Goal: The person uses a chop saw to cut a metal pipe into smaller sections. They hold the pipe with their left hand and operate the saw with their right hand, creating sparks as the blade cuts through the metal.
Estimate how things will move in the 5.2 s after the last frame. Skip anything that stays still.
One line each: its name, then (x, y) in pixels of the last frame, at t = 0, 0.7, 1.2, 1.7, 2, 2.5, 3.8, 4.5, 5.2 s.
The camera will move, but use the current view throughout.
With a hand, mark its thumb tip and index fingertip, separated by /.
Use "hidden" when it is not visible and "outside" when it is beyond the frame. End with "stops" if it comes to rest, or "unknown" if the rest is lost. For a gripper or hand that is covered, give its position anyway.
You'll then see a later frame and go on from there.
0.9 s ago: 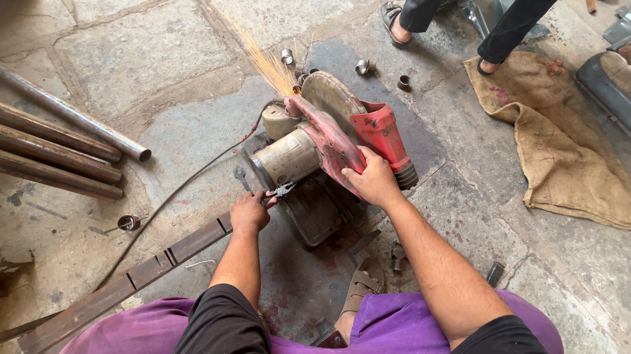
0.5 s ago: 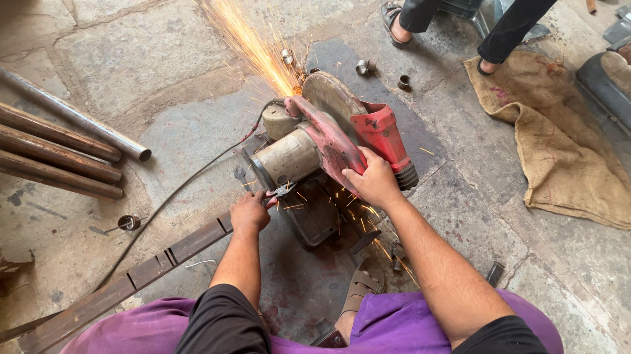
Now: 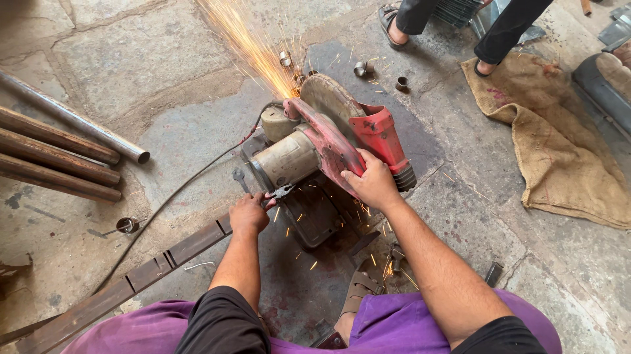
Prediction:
red chop saw: (328, 140) (330, 144) (329, 144) (329, 148) (329, 148) (329, 149) (332, 152) stops
right hand: (343, 173)/(353, 151) (343, 176)/(353, 153) (343, 177)/(352, 155) (343, 179)/(352, 157) (344, 180)/(352, 158) (344, 181)/(352, 159) (348, 185)/(356, 164) (349, 187)/(356, 167) (349, 189)/(357, 169)

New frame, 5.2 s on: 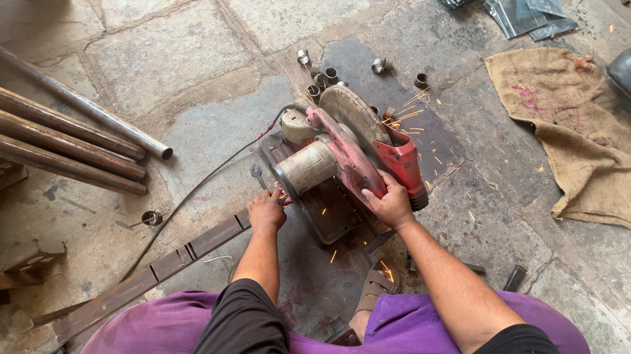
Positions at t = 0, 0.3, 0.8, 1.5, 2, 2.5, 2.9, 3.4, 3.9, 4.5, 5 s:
red chop saw: (349, 156) (349, 156) (347, 152) (338, 109) stops
red-handled pliers: (284, 199) (284, 199) (284, 199) (291, 191) stops
left hand: (289, 203)/(280, 194) (290, 203)/(280, 194) (290, 202)/(278, 195) (277, 209)/(273, 194) (282, 207)/(283, 195) (277, 207)/(273, 191) (285, 203)/(274, 191) (282, 205)/(285, 198) (278, 205)/(277, 190) (284, 203)/(286, 197) (286, 198)/(287, 194)
right hand: (364, 191)/(373, 171) (364, 191)/(373, 171) (361, 186)/(372, 163) (345, 124)/(348, 112) (346, 123)/(351, 113) (348, 123)/(352, 112) stops

